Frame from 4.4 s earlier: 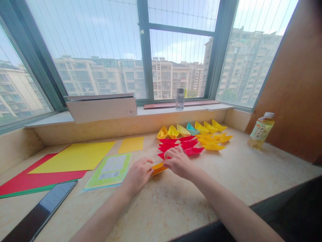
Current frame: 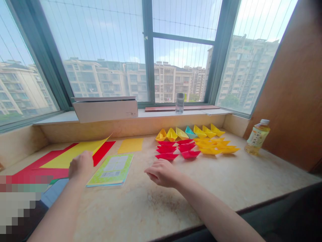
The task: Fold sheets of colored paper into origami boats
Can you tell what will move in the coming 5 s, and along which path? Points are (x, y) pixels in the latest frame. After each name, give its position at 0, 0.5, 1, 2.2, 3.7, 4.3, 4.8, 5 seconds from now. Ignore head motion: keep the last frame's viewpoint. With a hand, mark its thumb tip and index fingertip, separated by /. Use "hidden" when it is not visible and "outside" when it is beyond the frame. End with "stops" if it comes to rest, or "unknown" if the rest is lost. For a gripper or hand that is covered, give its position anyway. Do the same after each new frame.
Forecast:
large yellow paper sheet: (76, 154) (108, 139) (132, 158) (153, 151) (152, 147) (137, 153) (138, 154) (135, 155)
left hand: (91, 154)/(92, 159) (96, 142)/(93, 143) (148, 177)/(154, 176) (118, 147)/(121, 144) (110, 143)/(126, 143) (128, 150)/(130, 144) (132, 149)/(139, 143) (136, 150)/(139, 144)
right hand: (151, 174)/(150, 178) (149, 169)/(144, 166) (159, 149)/(152, 154) (179, 140)/(178, 139) (175, 139)/(176, 136) (160, 162)/(157, 144) (159, 176)/(143, 160) (148, 189)/(139, 167)

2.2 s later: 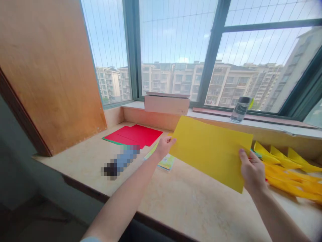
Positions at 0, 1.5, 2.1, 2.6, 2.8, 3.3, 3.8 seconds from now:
large yellow paper sheet: (210, 151) (211, 146) (196, 146) (200, 147) (198, 147) (208, 161) (207, 162)
left hand: (172, 135)/(173, 133) (167, 129)/(179, 134) (179, 140)/(180, 136) (186, 141)/(191, 138) (191, 143)/(191, 138) (199, 152)/(200, 144) (199, 152)/(201, 146)
right hand: (239, 150)/(236, 148) (234, 147)/(233, 144) (209, 164)/(210, 144) (205, 177)/(194, 154) (194, 184)/(189, 160) (217, 153)/(211, 146) (214, 153)/(211, 149)

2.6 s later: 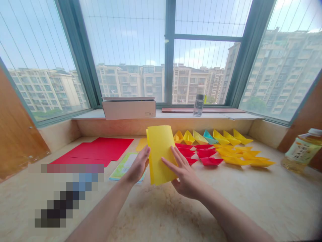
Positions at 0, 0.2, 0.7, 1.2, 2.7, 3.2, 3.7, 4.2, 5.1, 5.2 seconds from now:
large yellow paper sheet: (162, 154) (160, 155) (171, 167) (171, 169) (174, 176) (177, 170) (171, 158) (169, 155) (169, 168) (170, 168)
left hand: (153, 148)/(159, 143) (157, 150)/(159, 143) (165, 156)/(167, 147) (165, 157)/(168, 149) (162, 157)/(166, 161) (170, 162)/(174, 161) (163, 157)/(167, 155) (162, 156)/(165, 155) (155, 150)/(161, 155) (157, 150)/(164, 156)
right hand: (177, 179)/(163, 160) (167, 191)/(159, 167) (182, 153)/(177, 146) (180, 154)/(178, 149) (194, 145)/(187, 144) (199, 143)/(191, 144) (185, 151)/(179, 156) (182, 152)/(175, 155) (179, 156)/(174, 153) (180, 155)/(174, 152)

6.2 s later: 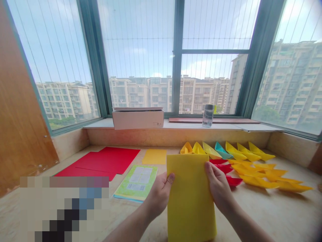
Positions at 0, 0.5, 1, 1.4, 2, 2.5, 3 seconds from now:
large yellow paper sheet: (190, 196) (188, 200) (183, 183) (184, 181) (182, 174) (178, 163) (174, 154)
left hand: (177, 174)/(184, 174) (174, 172)/(181, 179) (176, 171)/(181, 174) (178, 173)/(180, 173) (176, 172)/(176, 171) (176, 170)/(177, 170) (171, 168)/(169, 191)
right hand: (206, 164)/(197, 164) (209, 163)/(200, 165) (203, 164)/(192, 167) (199, 166)/(189, 170) (197, 168)/(189, 172) (196, 168)/(187, 173) (196, 168)/(193, 183)

